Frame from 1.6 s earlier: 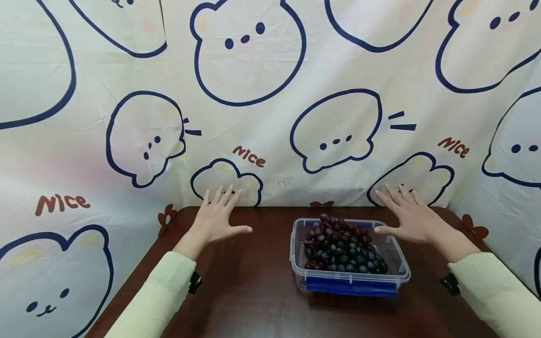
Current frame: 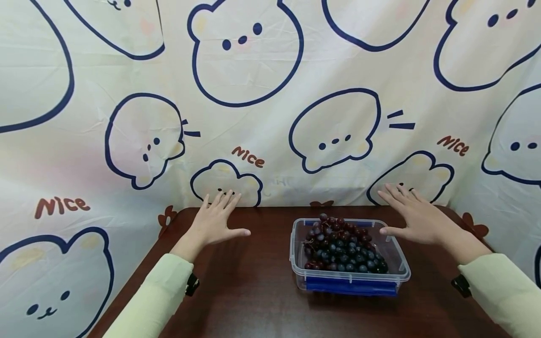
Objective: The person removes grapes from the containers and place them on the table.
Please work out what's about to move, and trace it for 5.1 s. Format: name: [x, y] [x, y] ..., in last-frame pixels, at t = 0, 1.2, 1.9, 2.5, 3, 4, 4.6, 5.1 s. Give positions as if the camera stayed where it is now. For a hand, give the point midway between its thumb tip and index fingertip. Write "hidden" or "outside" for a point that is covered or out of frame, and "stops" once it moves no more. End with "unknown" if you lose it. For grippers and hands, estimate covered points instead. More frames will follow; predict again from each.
left hand: [240, 212] [245, 215] [265, 222] [287, 229] [302, 233] [322, 231] [331, 227] [331, 227]
right hand: [374, 211] [379, 240] [382, 251] stops

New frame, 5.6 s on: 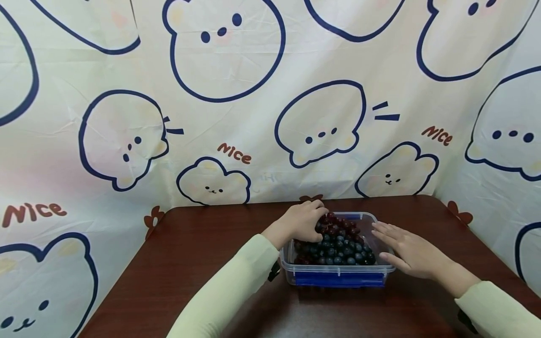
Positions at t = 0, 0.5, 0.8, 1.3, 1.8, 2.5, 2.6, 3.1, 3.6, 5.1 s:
reddish-purple grape bunch: [331, 224] [332, 224] [332, 224] [332, 224] [333, 224] [332, 224] [332, 224] [331, 223] [330, 222] [314, 208]
left hand: [321, 224] [323, 224] [322, 225] [322, 226] [322, 226] [320, 224] [319, 223] [324, 212] [322, 209] [307, 193]

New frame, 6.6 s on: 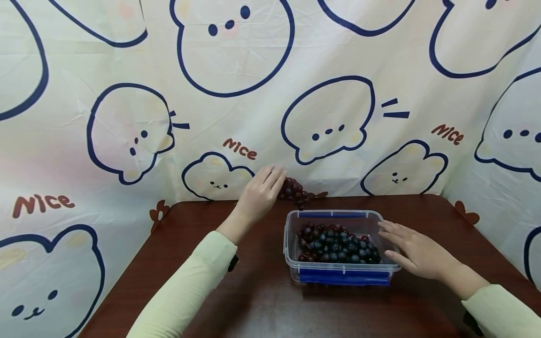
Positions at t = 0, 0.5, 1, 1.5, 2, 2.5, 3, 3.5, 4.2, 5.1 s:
reddish-purple grape bunch: [284, 191] [273, 189] [267, 191] [265, 198] [266, 203] [267, 207] [266, 212] [264, 214] stops
left hand: [277, 176] [266, 176] [261, 179] [260, 185] [260, 190] [262, 196] [262, 202] [257, 210] [254, 215] [256, 216]

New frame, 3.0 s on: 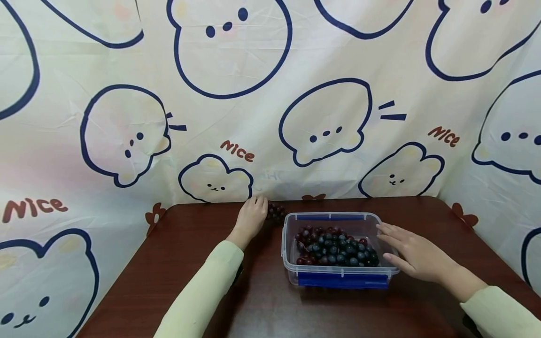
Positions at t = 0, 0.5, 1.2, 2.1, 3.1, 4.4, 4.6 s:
left hand: [259, 204] [254, 213] [251, 218] [254, 219] [255, 219] [269, 206] [277, 206]

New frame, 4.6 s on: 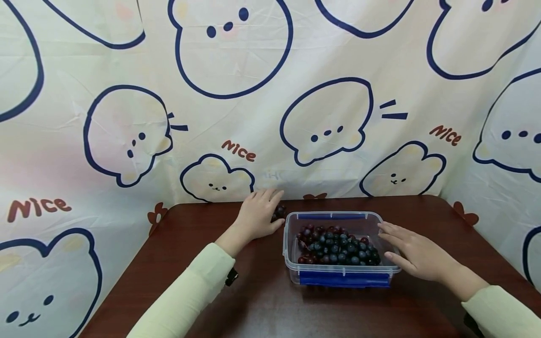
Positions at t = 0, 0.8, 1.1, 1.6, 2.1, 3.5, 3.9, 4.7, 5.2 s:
left hand: [279, 205] [326, 229] [336, 237] [343, 246] [345, 252] stops

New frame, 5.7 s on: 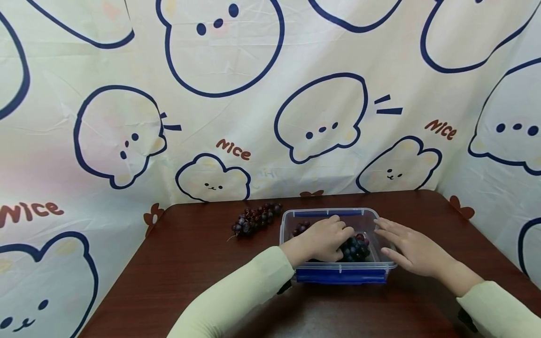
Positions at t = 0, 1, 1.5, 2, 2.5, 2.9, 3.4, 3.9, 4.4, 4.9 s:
dark blue-black grape bunch: [340, 246] [336, 242] [333, 241] [329, 239] [325, 236] [320, 231] [312, 222] [303, 211] [290, 200] [267, 195]
left hand: [340, 242] [345, 233] [341, 229] [335, 229] [330, 226] [324, 220] [318, 213] [309, 204] [294, 194] [271, 186]

